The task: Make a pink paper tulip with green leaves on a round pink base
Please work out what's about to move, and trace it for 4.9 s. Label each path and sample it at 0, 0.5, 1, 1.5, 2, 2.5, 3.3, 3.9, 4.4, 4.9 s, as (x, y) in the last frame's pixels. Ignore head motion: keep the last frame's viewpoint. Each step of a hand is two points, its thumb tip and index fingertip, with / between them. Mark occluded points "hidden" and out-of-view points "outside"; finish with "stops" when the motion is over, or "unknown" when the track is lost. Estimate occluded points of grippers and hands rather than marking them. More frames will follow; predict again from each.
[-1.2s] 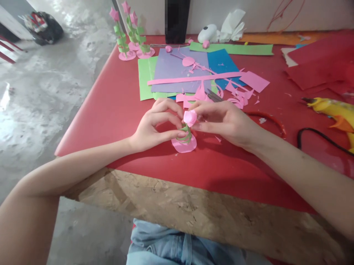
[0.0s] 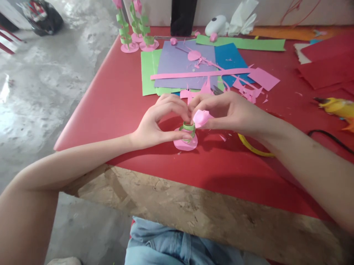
pink paper tulip with green spiral leaves and round pink base: (190, 130) (190, 131) (208, 112) (219, 87) (208, 99) (209, 100) (206, 111) (201, 119) stops
left hand: (194, 140)/(188, 126) (173, 118)/(189, 119) (171, 115)/(179, 105) (193, 146)/(204, 141) (191, 121)/(209, 137) (191, 124)/(206, 137) (188, 119)/(176, 133) (193, 129)/(194, 128) (194, 123)/(188, 120) (200, 123)/(194, 121)
right hand: (192, 126)/(195, 126) (192, 129)/(195, 128) (212, 108)/(213, 110) (223, 77)/(228, 76) (213, 91)/(215, 88) (213, 92)/(215, 87) (210, 104)/(211, 99) (204, 112)/(205, 111) stops

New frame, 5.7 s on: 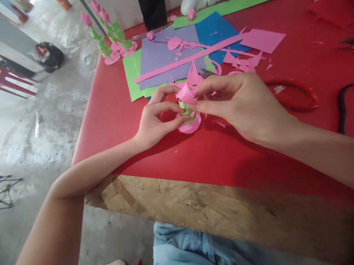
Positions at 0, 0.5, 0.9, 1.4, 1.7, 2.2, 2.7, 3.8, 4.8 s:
right hand: (186, 103)/(185, 104) (200, 114)/(199, 112) (205, 116)/(203, 114) (208, 118)/(195, 111) (208, 117)/(194, 112) (203, 114)/(197, 113) (191, 118)/(188, 118) (191, 116)/(188, 119) (189, 116)/(187, 120)

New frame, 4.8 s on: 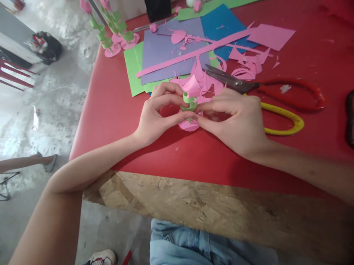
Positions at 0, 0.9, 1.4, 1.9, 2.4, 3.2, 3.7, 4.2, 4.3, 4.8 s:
pink paper tulip with green spiral leaves and round pink base: (190, 105) (185, 110) (182, 116) (184, 117) (182, 116) (183, 114) (182, 116) stops
left hand: (192, 119)/(187, 108) (184, 128)/(188, 95) (181, 129)/(182, 108) (187, 128)/(182, 112) (180, 130)/(181, 106) (182, 131)/(185, 96) (171, 136)/(195, 89) (170, 125)/(185, 109) (171, 126)/(186, 110) (174, 127)/(184, 113)
right hand: (192, 113)/(189, 117) (189, 118)/(189, 121) (184, 122)/(184, 121) (189, 122)/(187, 120) (208, 128)/(201, 130) (204, 140)/(196, 137) (206, 138)/(195, 136) (205, 136)/(192, 133) stops

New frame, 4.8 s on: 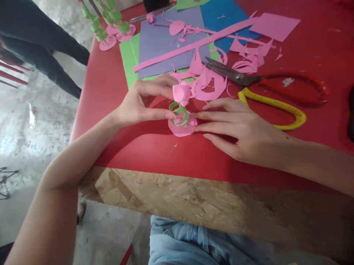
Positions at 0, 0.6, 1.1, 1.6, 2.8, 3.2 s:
pink paper tulip with green spiral leaves and round pink base: (181, 113) (180, 113) (177, 115) (175, 116) stops
left hand: (172, 122)/(183, 107) (169, 127)/(185, 105) (165, 136)/(181, 108) (163, 141)/(179, 110) (167, 140)/(172, 116) (170, 137)/(172, 117)
right hand: (205, 132)/(190, 130) (203, 131)/(186, 130) (201, 129)/(186, 129) (199, 128)/(182, 129) (179, 111)/(182, 105) (173, 114)/(167, 100)

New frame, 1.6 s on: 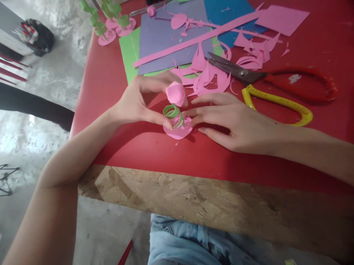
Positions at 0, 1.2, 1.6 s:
left hand: (164, 139)/(181, 108) (168, 138)/(174, 113) (171, 135)/(173, 114)
right hand: (201, 126)/(183, 127) (181, 108)/(184, 101) (175, 110)/(169, 96)

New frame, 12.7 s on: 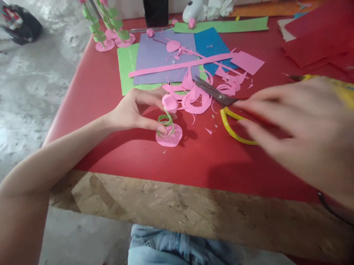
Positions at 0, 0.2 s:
right hand: (249, 121)/(237, 107) (190, 129)/(186, 126)

